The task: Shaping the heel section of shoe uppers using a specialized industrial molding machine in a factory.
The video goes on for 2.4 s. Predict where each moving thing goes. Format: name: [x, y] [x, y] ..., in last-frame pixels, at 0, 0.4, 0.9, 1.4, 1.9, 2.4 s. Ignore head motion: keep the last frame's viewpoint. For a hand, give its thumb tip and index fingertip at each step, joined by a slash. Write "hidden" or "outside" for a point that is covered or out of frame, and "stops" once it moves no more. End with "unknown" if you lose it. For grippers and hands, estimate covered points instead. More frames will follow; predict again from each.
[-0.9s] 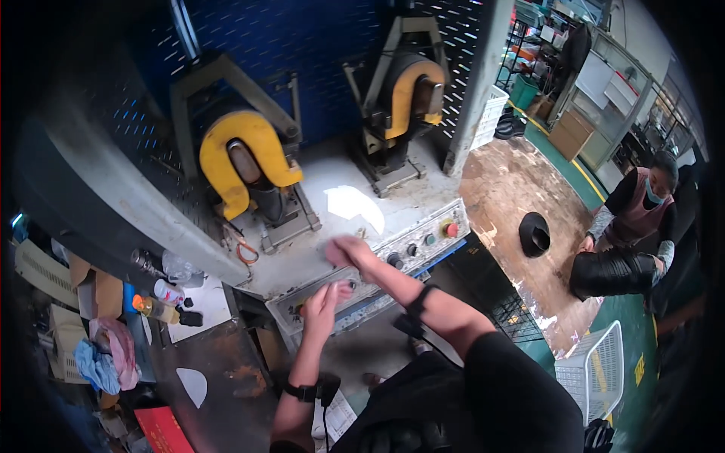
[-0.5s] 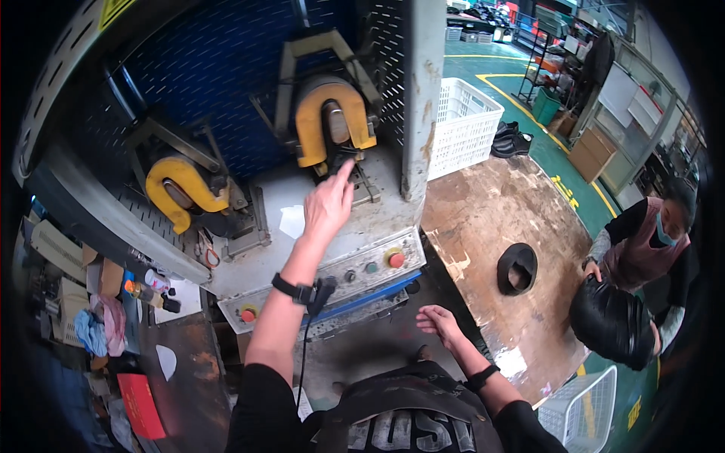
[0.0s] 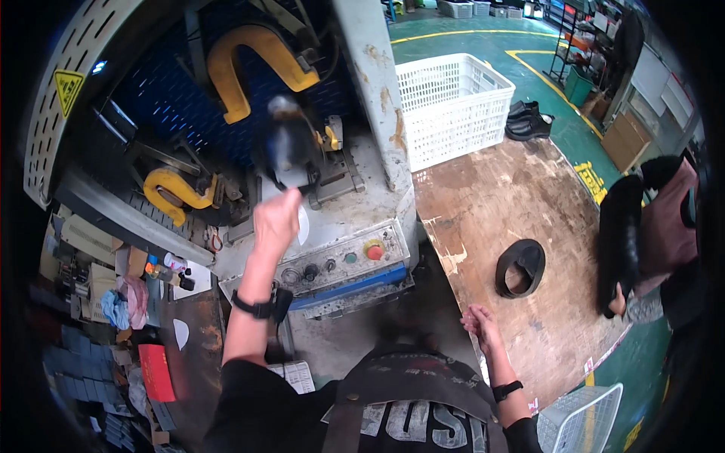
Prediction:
black leather shoe upper: [289, 149] [439, 295] [538, 299] [593, 332] hidden hidden
left hand: [301, 203]/[297, 202] [405, 308]/[412, 304] [430, 327]/[440, 325] [390, 320]/[394, 317] [199, 264]/[195, 257] [199, 212]/[193, 210]
right hand: [474, 306]/[470, 307] [472, 280]/[448, 280] [549, 322]/[541, 309] [591, 334]/[595, 329] [567, 282]/[572, 272] [580, 301]/[581, 295]

